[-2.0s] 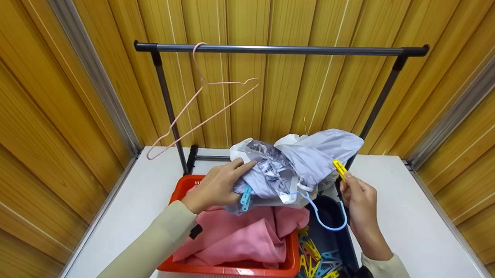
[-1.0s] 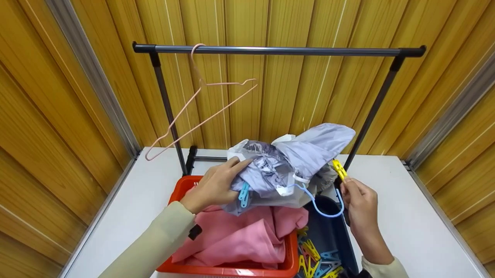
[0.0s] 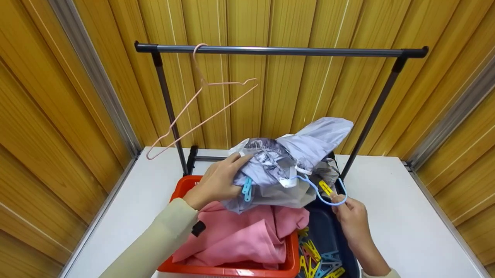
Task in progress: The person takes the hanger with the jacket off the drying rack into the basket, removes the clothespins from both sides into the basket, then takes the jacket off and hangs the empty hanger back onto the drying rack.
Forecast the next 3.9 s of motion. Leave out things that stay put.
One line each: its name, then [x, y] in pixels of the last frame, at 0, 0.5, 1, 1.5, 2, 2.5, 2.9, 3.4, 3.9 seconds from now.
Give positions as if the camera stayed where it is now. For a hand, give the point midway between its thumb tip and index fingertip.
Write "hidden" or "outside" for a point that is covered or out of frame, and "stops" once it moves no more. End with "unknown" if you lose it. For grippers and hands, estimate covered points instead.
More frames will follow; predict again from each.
yellow clothespin: [326, 188] [324, 199] [321, 209] [320, 219] [316, 231] [316, 235] [316, 240] [313, 251] hidden
right hand: [337, 205] [336, 216] [331, 222] [326, 231] [324, 243] [325, 247] [325, 252] [323, 248] [317, 234]

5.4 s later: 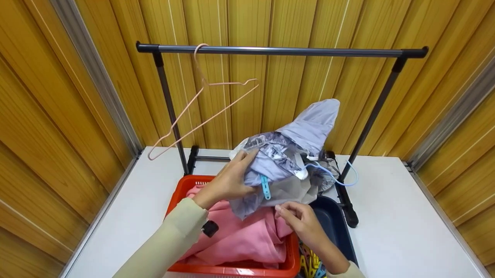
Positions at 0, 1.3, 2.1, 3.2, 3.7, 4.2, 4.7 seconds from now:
light blue clothespin: [265, 188] [268, 186] [268, 188] [286, 192] [294, 194] [301, 199] [309, 203]
right hand: [281, 215] [272, 205] [274, 208] [291, 211] [301, 213] [307, 217] [314, 219]

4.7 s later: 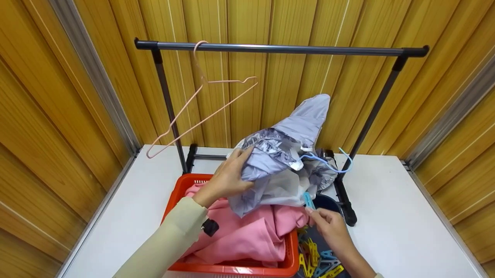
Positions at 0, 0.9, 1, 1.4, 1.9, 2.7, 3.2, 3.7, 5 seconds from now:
light blue wire hanger: [319, 160] [319, 159] [319, 159] [320, 159] [320, 160] [319, 166] [320, 168] [319, 174] [315, 174]
light blue clothespin: [309, 202] [315, 221] [316, 223] [319, 228] [305, 239] hidden hidden hidden hidden
right hand: [314, 218] [322, 237] [322, 239] [326, 244] [327, 233] [330, 198] [334, 187] [332, 181] [331, 186]

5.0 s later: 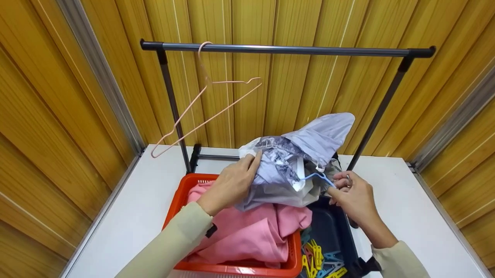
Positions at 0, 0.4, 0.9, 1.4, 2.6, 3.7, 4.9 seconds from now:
left hand: [259, 169] [255, 167] [248, 169] [240, 177] [254, 167] [286, 165] [274, 164]
right hand: [335, 187] [337, 184] [346, 180] [354, 181] [348, 183] [343, 184] [348, 180]

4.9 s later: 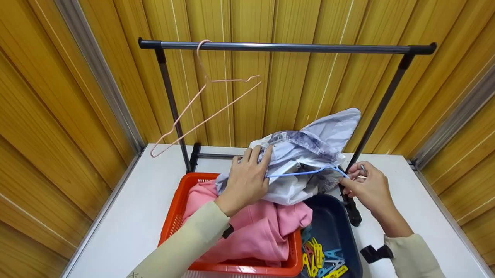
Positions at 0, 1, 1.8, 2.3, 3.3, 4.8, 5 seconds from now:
light lavender patterned jacket: [299, 158] [303, 159] [303, 162] [300, 164] [295, 168] stops
light blue wire hanger: [320, 170] [325, 174] [322, 184] [315, 191] [358, 143] [315, 153] [317, 152]
left hand: [274, 162] [268, 169] [272, 167] [276, 166] [261, 167] [267, 164] [266, 166]
right hand: [349, 178] [358, 177] [351, 185] [337, 193] [354, 193] [351, 185] [354, 184]

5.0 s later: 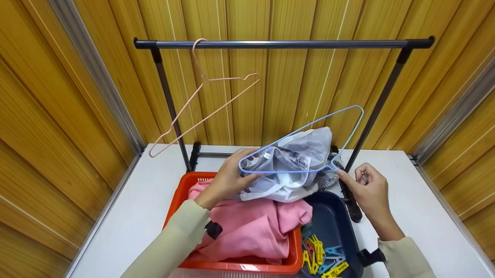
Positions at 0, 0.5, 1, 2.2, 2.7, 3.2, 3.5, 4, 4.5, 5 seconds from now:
light blue wire hanger: [316, 149] [317, 149] [318, 147] [311, 101] [323, 89] [327, 93] [330, 100] stops
left hand: [265, 164] [268, 168] [266, 165] [273, 153] [287, 143] [295, 141] [299, 148] [284, 144] [262, 179] [253, 180]
right hand: [353, 180] [354, 178] [366, 160] [333, 173] [322, 175] [313, 176] [311, 180] [309, 184] [314, 185] [310, 182]

